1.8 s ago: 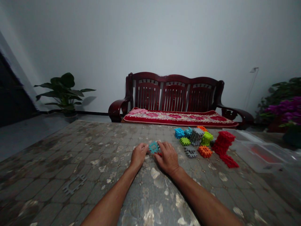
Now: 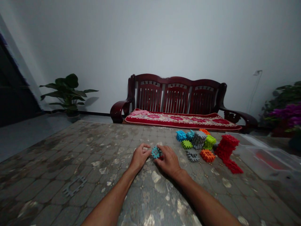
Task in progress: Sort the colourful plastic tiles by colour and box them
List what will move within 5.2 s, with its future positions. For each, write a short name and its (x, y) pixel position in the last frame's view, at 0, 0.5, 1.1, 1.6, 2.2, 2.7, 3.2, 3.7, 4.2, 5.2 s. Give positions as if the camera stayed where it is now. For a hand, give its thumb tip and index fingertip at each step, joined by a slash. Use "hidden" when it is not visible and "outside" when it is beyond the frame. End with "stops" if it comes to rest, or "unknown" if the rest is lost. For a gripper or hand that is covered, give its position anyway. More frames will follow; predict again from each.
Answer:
teal square tile: (156, 153) (156, 150) (191, 127) (191, 129) (192, 132) stops
orange triangular tile: (159, 157) (159, 157) (159, 157) (159, 157) (160, 160) (164, 158) (165, 158) (165, 157) (207, 151) (211, 154)
right hand: (157, 158)/(156, 148) (160, 154)/(157, 145) (191, 129)/(194, 125) unknown

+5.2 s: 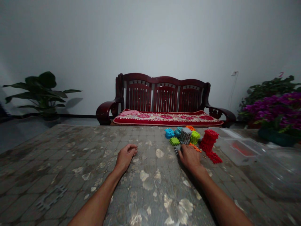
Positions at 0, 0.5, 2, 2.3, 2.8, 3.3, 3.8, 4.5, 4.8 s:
clear plastic tub: (274, 176) (274, 176) (274, 176) (274, 176) (274, 176) (285, 173) (285, 169) (147, 165) (148, 164)
clear plastic lid: (278, 162) (278, 162) (278, 162) (278, 162) (278, 162) (292, 156) (293, 154) (147, 158) (149, 157)
left hand: (136, 149)/(137, 148) (136, 149)/(137, 148) (135, 153)/(138, 148) (139, 153)/(139, 148) (141, 162)/(140, 153) (139, 162)/(140, 155) (138, 162)/(140, 156) (135, 153)/(137, 148) (138, 155)/(138, 148)
right hand: (180, 150)/(182, 151) (180, 151)/(183, 150) (180, 156)/(182, 153) (179, 156)/(179, 154) (199, 155)/(194, 150) (271, 161)/(275, 159) (281, 166)/(278, 154) (145, 191)/(143, 170) (141, 183)/(141, 170)

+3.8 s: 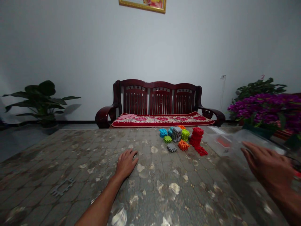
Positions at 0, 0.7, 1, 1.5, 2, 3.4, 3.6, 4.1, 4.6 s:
clear plastic tub: (252, 154) (143, 160) (144, 159) (143, 162) (141, 163) (134, 161) (133, 161) (135, 162) (139, 165)
clear plastic lid: (256, 142) (143, 154) (144, 153) (146, 156) (144, 156) (160, 158) (157, 158) (158, 165) (192, 171)
left hand: (135, 158)/(137, 153) (132, 150)/(134, 146) (135, 151)/(135, 145) (136, 148)/(135, 142) (134, 149)/(134, 142) (119, 152)/(119, 149) (119, 152)/(119, 149) (122, 150)/(122, 147) (126, 146)/(126, 145)
right hand: (242, 150)/(243, 142) (141, 178)/(139, 161) (137, 172)/(138, 162) (151, 161)/(146, 154) (151, 161)/(146, 154) (168, 152)/(167, 145) (155, 164)/(154, 153) (159, 173)/(153, 164) (200, 177)/(192, 166)

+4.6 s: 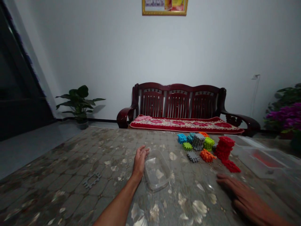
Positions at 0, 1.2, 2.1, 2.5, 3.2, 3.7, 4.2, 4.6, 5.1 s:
orange triangular tile: (207, 154) (207, 154) (207, 154) (207, 154) (205, 151) (205, 152) (205, 153) (196, 150) (170, 162)
clear plastic tub: (157, 170) (162, 175) (168, 165) (170, 170) (172, 170) (173, 169) (173, 170) (174, 168) (172, 167)
clear plastic lid: (218, 188) (219, 182) stops
orange four-hole square tile: hidden hidden hidden hidden hidden hidden (205, 155) (194, 150) (167, 166)
left hand: (145, 149)/(145, 147) (155, 155)/(156, 151) (154, 157)/(155, 152) (160, 157)/(159, 150) (165, 165)/(164, 153) (166, 179)/(164, 152) (166, 178)/(164, 153) (167, 179)/(164, 152) (169, 178)/(164, 151)
right hand: (231, 199)/(218, 182) (208, 156)/(208, 151) (180, 162)/(177, 153) (181, 164)/(175, 156) (202, 152)/(204, 147) (206, 154)/(208, 149) (207, 155)/(209, 147) (195, 153)/(197, 142) (171, 171)/(168, 153)

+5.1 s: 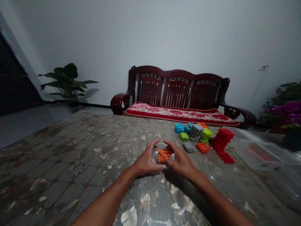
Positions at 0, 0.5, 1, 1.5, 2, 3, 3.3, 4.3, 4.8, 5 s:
orange triangular tile: (165, 153) (172, 150) (169, 156) (169, 156) (169, 156) (169, 156) (169, 156) (169, 156) hidden hidden
orange open-frame tile: (203, 146) (203, 146) (203, 146) (201, 146) (202, 144) (175, 159) stops
orange perforated square tile: hidden hidden hidden hidden hidden hidden (201, 146) (180, 143) (163, 157) (163, 157)
right hand: (166, 161)/(163, 143) (174, 156)/(170, 141) (185, 146)/(179, 142) (202, 149)/(204, 142) (203, 147)/(205, 142) (196, 145)/(190, 140) (204, 149)/(203, 143) (183, 151)/(179, 140) (187, 145)/(183, 138) (201, 145)/(200, 138)

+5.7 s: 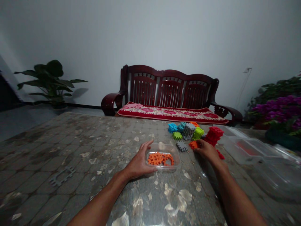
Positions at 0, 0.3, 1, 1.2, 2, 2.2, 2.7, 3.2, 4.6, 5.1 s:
small stack of grey tiles: (182, 146) (182, 146) (182, 146) (182, 146) (182, 146) (182, 146) (182, 146) (182, 146) (162, 135) (160, 129)
clear plastic tub: (162, 158) (162, 158) (162, 158) (162, 158) (162, 158) (161, 159) (162, 158) (153, 149) (144, 150) (146, 150)
solid orange square tile: (193, 145) (182, 142) (167, 160) stops
solid orange square tile: hidden (191, 144) (191, 144) (193, 146) (174, 144) (162, 150) (138, 149) stops
left hand: (155, 169)/(153, 141) (156, 169)/(153, 141) (155, 169)/(153, 141) (156, 169)/(152, 142) (155, 169)/(153, 141) (156, 169)/(152, 141) (156, 168)/(152, 141) (153, 156)/(143, 135) (139, 158)/(134, 136) (141, 158)/(135, 136)
right hand: (195, 148)/(195, 142) (184, 148)/(180, 138) (192, 146)/(190, 140) (196, 149)/(195, 140) (177, 149)/(175, 136) (167, 156)/(163, 142) (170, 150)/(165, 145) (191, 143)/(189, 139) (162, 138)/(164, 136) (162, 134)/(163, 131)

